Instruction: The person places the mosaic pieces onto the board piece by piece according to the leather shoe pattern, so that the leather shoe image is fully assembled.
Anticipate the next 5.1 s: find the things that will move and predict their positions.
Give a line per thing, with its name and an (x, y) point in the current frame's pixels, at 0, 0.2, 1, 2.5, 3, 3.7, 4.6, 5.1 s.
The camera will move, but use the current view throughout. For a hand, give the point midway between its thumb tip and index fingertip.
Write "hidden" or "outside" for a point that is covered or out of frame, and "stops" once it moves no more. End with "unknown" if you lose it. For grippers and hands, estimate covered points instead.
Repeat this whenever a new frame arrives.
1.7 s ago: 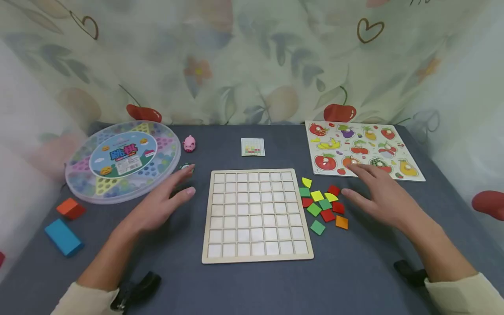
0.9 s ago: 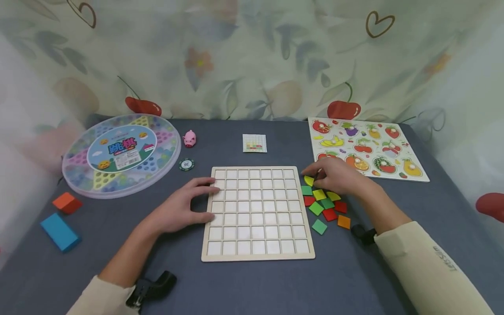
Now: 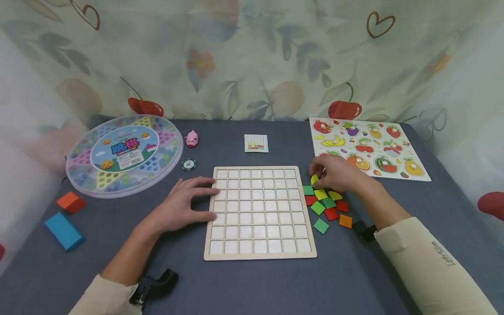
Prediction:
yellow quarter-circle tile: (314, 179) (316, 180) (291, 174) (232, 207) stops
right hand: (310, 181) (311, 183) (290, 173) (234, 204) (235, 204) (247, 199) (323, 189) (328, 195)

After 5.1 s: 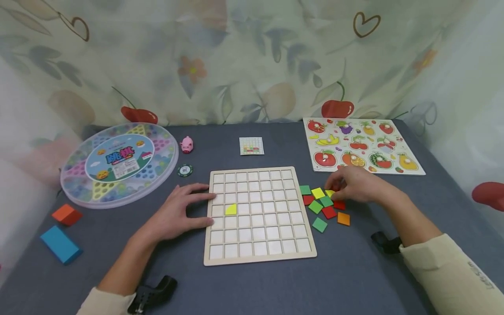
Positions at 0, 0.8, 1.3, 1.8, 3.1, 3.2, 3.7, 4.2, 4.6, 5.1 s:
yellow quarter-circle tile: (330, 193) (321, 182) (281, 190) (257, 207) stops
yellow square tile: (317, 193) (317, 193) (317, 193) hidden hidden hidden (316, 192) (319, 194) (299, 188) (260, 204)
right hand: (325, 194) (316, 180) (278, 185) (256, 203) (275, 195) (283, 193) (312, 192) (314, 191) (295, 185) (258, 200)

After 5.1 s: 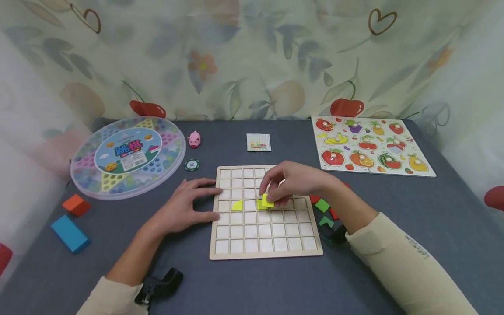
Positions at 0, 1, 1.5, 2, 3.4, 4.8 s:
yellow square tile: (267, 201) (250, 216) stops
orange square tile: (350, 218) (350, 218) (350, 218) (350, 218) (324, 202) (238, 217)
right hand: (265, 197) (248, 211) (275, 204) (317, 206) (320, 201) (236, 212)

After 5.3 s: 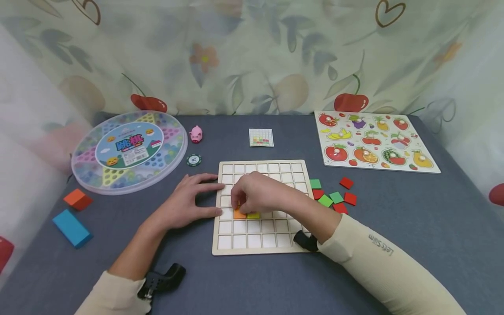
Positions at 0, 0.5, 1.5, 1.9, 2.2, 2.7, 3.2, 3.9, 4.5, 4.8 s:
green square tile: (315, 184) (315, 184) (315, 184) (315, 184) (315, 184) (315, 182) (294, 182) (248, 220) (239, 227) (239, 227)
right hand: (239, 209) (239, 210) (306, 187) (320, 181) (311, 183) (309, 181) (289, 179) (247, 212) (237, 223) (237, 225)

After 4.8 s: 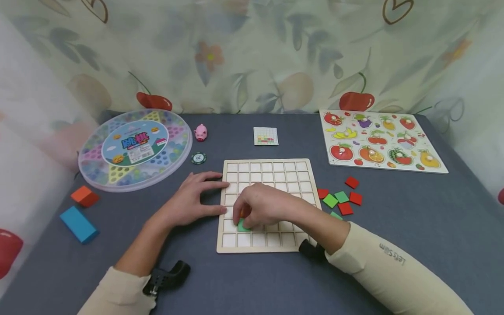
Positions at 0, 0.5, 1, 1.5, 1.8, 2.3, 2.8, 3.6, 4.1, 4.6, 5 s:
red square tile: (345, 208) (345, 208) (345, 208) (345, 208) (345, 208) (345, 208) (344, 211) (273, 213) (258, 223) stops
right hand: (241, 224) (242, 222) (255, 217) (291, 200) (309, 196) (336, 206) (338, 209) (273, 208) (258, 216) (257, 221) (279, 210)

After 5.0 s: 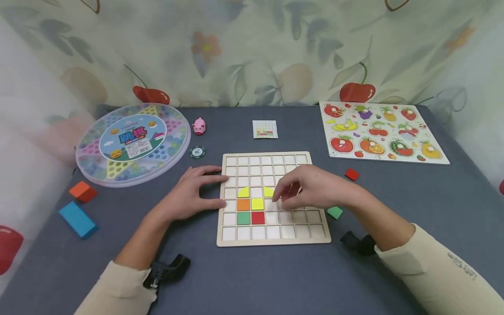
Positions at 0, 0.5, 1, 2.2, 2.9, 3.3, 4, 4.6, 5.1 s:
red square tile: (356, 189) (354, 189) (353, 188) (292, 204) (271, 218) stops
right hand: (278, 204) (319, 193) (346, 187) (290, 201) (271, 213) (273, 210) (317, 192) (323, 196) (325, 195)

